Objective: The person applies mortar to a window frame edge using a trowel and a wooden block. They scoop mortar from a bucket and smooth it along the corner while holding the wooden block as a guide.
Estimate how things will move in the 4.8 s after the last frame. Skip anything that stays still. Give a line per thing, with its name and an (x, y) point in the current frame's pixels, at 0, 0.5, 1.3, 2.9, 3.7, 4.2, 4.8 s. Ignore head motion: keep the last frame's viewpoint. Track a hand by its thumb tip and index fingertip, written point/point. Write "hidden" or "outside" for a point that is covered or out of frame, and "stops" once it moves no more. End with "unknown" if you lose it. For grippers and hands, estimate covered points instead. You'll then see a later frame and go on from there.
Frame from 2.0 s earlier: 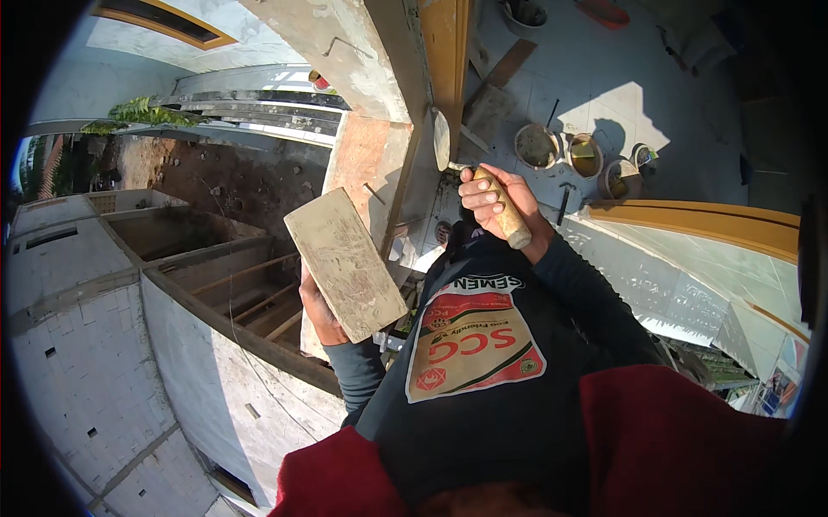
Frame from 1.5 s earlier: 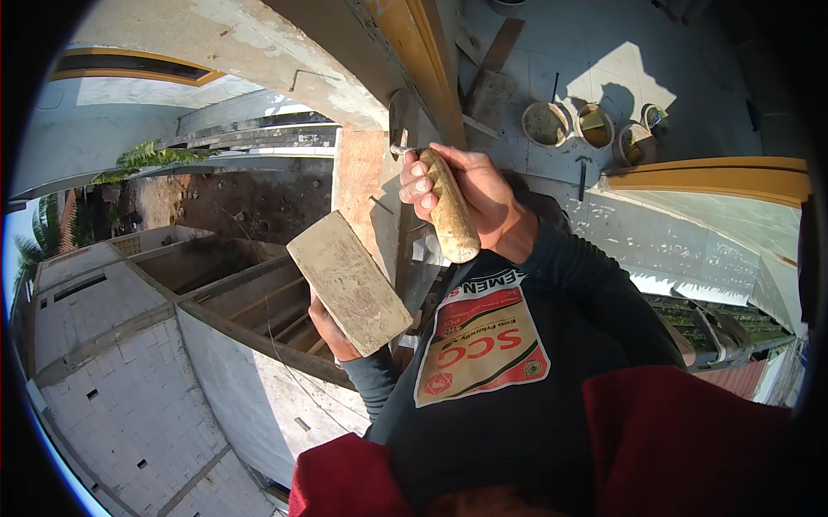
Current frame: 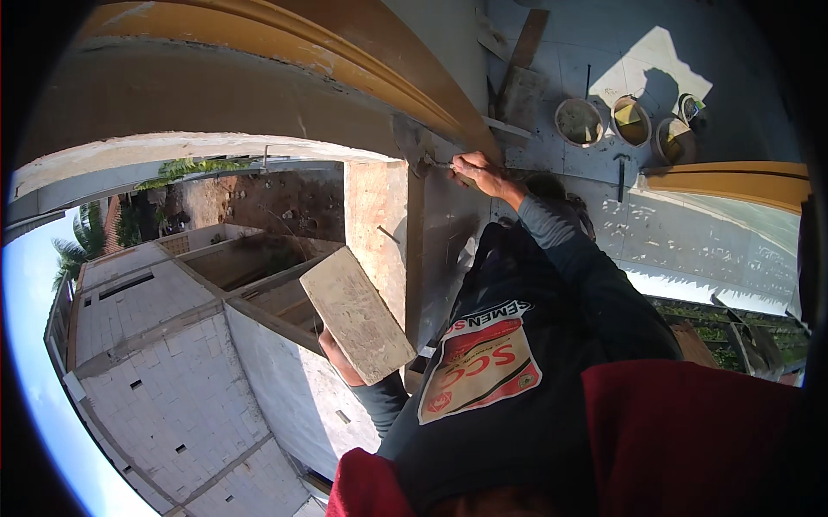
pointed metal trowel with wooden handle: (435, 163) (435, 169) (498, 243) (511, 209) (492, 171) (453, 117) (471, 156)
rectangular wooden block (plastering float): (357, 315) (359, 312) (360, 310) (341, 289) (361, 356) (397, 313) (394, 305)
left hand: (326, 326)/(343, 295) (323, 318)/(347, 286) (332, 324)/(344, 291) (316, 289)/(314, 253) (339, 360)/(325, 330) (378, 341)/(370, 300) (374, 325)/(371, 292)
right hand: (454, 158)/(454, 178) (456, 171)/(463, 184) (487, 205)/(481, 226) (552, 188)/(582, 205) (533, 221)/(526, 194) (507, 167)/(513, 155) (515, 197)/(520, 186)

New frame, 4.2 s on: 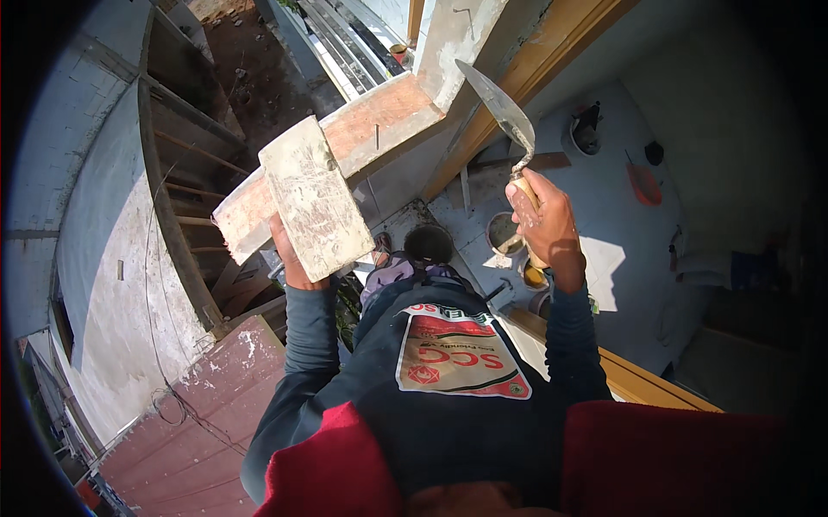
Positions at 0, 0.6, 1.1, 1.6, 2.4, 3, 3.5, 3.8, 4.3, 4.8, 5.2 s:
pointed metal trowel with wooden handle: (519, 136) (486, 164) (471, 173) (535, 155) outside outside (500, 14) outside outside outside hidden
rectangular wooden block (plastering float): (316, 198) (318, 190) (384, 148) (403, 166) (316, 165) (302, 170) (297, 178) (298, 173) (305, 173) (302, 176) (320, 176)
left hand: (278, 203)/(308, 166) (284, 189)/(314, 163) (351, 144)/(381, 120) (357, 135)/(395, 122) (271, 161)/(316, 132) (257, 169)/(300, 136) (255, 177)/(298, 141) (252, 172)/(297, 142) (259, 173)/(301, 146) (258, 174)/(299, 145) (292, 167)/(314, 149)
right hand: (512, 189)/(516, 189) (485, 211)/(489, 210) (478, 220)/(487, 202) (565, 202)/(575, 187) (522, 60)/(478, 48) (552, 60)/(502, 55) (536, 62)/(487, 64) (615, 50)/(551, 38) (601, 1)/outside (597, 2)/(528, 4) (738, 107)/(705, 59)

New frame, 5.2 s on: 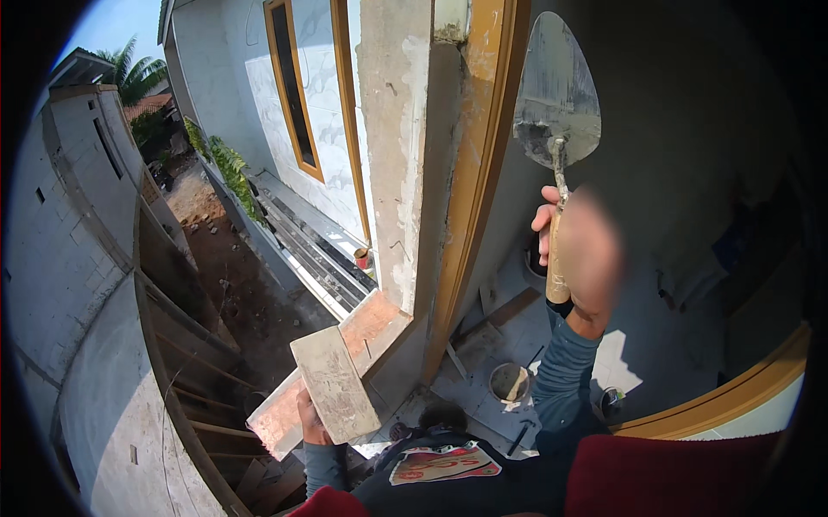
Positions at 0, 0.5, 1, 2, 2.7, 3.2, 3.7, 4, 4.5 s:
pointed metal trowel with wooden handle: (558, 136) (578, 154) (566, 105) (548, 181) (511, 277) (490, 315) (441, 376) (477, 374) (481, 346)
rectangular wooden block (plastering float): (334, 384) (371, 368) (365, 365) (357, 372) (351, 372) (348, 374) (385, 378) (367, 357) (390, 388)
left hand: (310, 380)/(324, 364) (346, 351)/(354, 327) (336, 347)/(352, 325) (330, 358)/(341, 334) (324, 358)/(337, 335) (320, 360)/(334, 341) (358, 368)/(378, 356) (343, 349)/(364, 336) (367, 372)/(389, 365)
right hand: (571, 211)/(546, 189) (601, 223)/(611, 223) (594, 166)/(613, 192) (555, 255)/(567, 252) (517, 332)/(524, 321) (493, 352)/(500, 344) (448, 411)/(451, 397) (480, 412)/(488, 398) (482, 384)/(487, 370)

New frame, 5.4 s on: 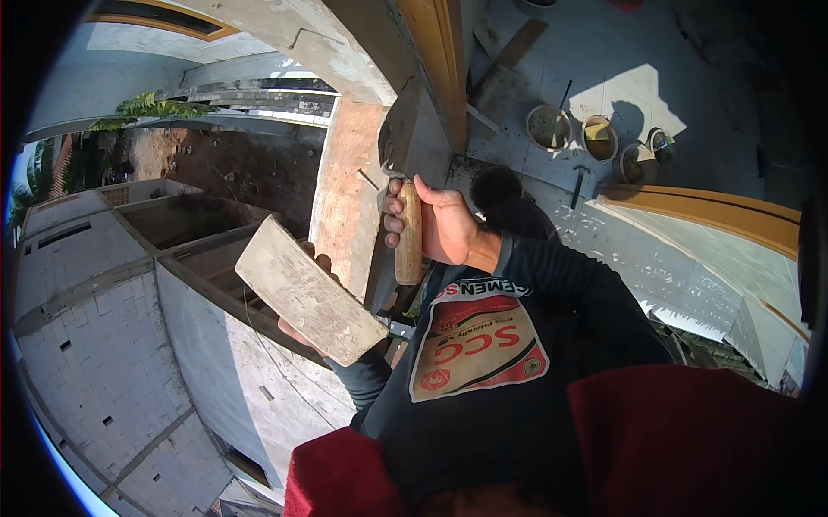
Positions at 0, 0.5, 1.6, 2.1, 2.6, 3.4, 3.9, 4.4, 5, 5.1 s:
pointed metal trowel with wooden handle: (395, 158) (429, 163) (466, 141) (520, 74) hidden hidden hidden hidden hidden hidden
rectangular wooden block (plastering float): (310, 291) (308, 280) (278, 204) (286, 121) (320, 185) (317, 204) (325, 196) (315, 209) (325, 205) (325, 205)
left hand: (282, 322)/(285, 245) (279, 299)/(281, 242) (250, 212)/(258, 151) (233, 141)/(225, 91) (241, 233)/(256, 125) (260, 219)/(255, 155) (273, 207)/(269, 150) (272, 220)/(260, 176) (274, 213)/(269, 164) (273, 212)/(269, 162)
right hand: (418, 171)/(398, 191) (451, 172)/(437, 187) (530, 145)/(531, 168) (602, 107)/(613, 88) outside unknown

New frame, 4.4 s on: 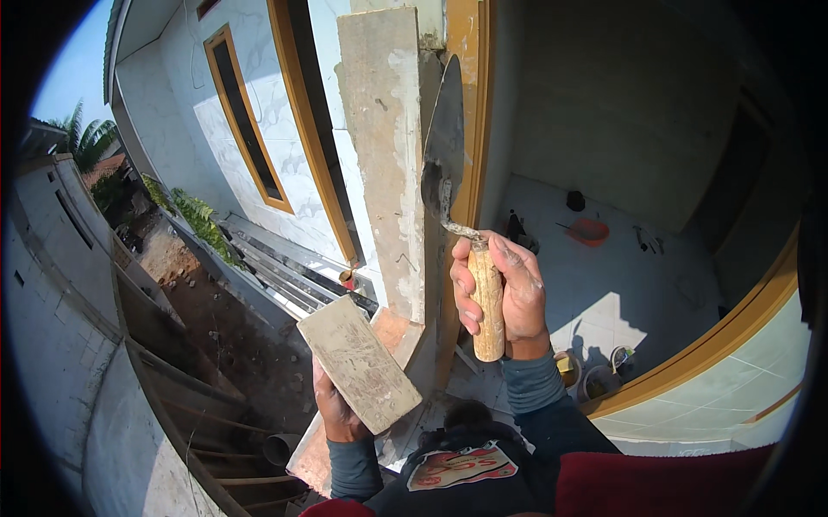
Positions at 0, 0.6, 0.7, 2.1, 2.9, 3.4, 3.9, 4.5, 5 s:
pointed metal trowel with wooden handle: (444, 187) (427, 173) (421, 185) (516, 18) (461, 146) (393, 215) (367, 231) (409, 319) (541, 388)
rectangular wooden block (plastering float): (358, 364) (366, 364) (366, 363) (357, 364) (345, 360) (336, 361) (332, 363) (339, 370) (437, 394)
left hand: (330, 357)/(328, 329) (334, 353)/(335, 325) (334, 352)/(336, 324) (331, 357)/(333, 333) (314, 356)/(323, 332) (309, 355)/(314, 329) (299, 357)/(312, 335) (305, 366)/(327, 345) (423, 384)/(431, 382)
right hand: (501, 234)/(457, 252) (475, 195)/(440, 215) (469, 209)/(434, 229) (585, 58)/(582, 44) (527, 178)/(486, 201) (457, 250)/(416, 279) (436, 263)/(400, 292) (461, 352)/(440, 365) (544, 401)/(546, 406)

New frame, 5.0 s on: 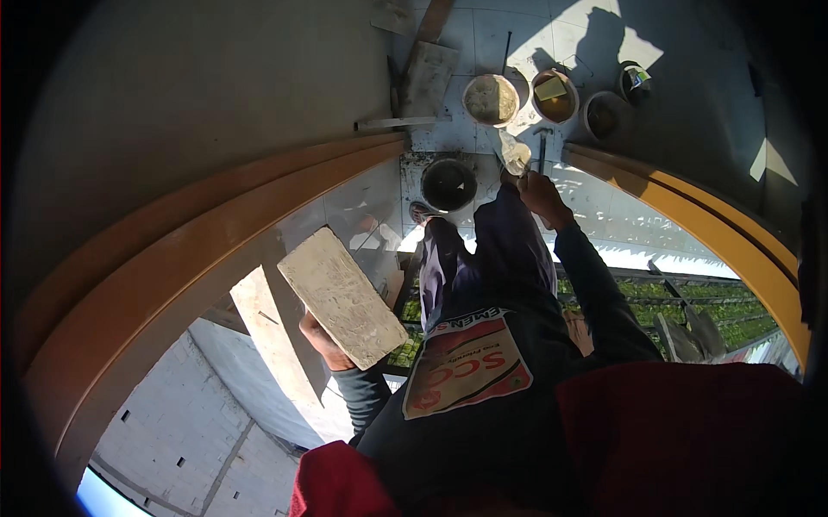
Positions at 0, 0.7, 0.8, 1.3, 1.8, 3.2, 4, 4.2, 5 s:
pointed metal trowel with wooden handle: (515, 158) (514, 116) (513, 119) (517, 115) (463, 105) (288, 273) (285, 316) (309, 325) (301, 337)
rectangular wooden block (plastering float): (342, 297) (438, 275) (442, 273) (447, 244) (432, 166) (303, 331) (288, 331) (290, 315) (231, 327)
left hand: (315, 308)/(331, 276) (434, 268)/(435, 266) (438, 269)/(440, 266) (435, 240)/(434, 233) (409, 177)/(420, 151) (288, 345)/(286, 321) (276, 341)/(268, 324) (272, 323)/(264, 300) (258, 337)/(237, 332)
right hand: (522, 179)/(527, 182) (520, 127)/(522, 128) (518, 133)/(518, 131) (532, 123)/(531, 126) (491, 149)/(477, 128) (314, 276)/(310, 290) (325, 341)/(329, 328) (353, 361)/(359, 342) (339, 347)/(337, 374)

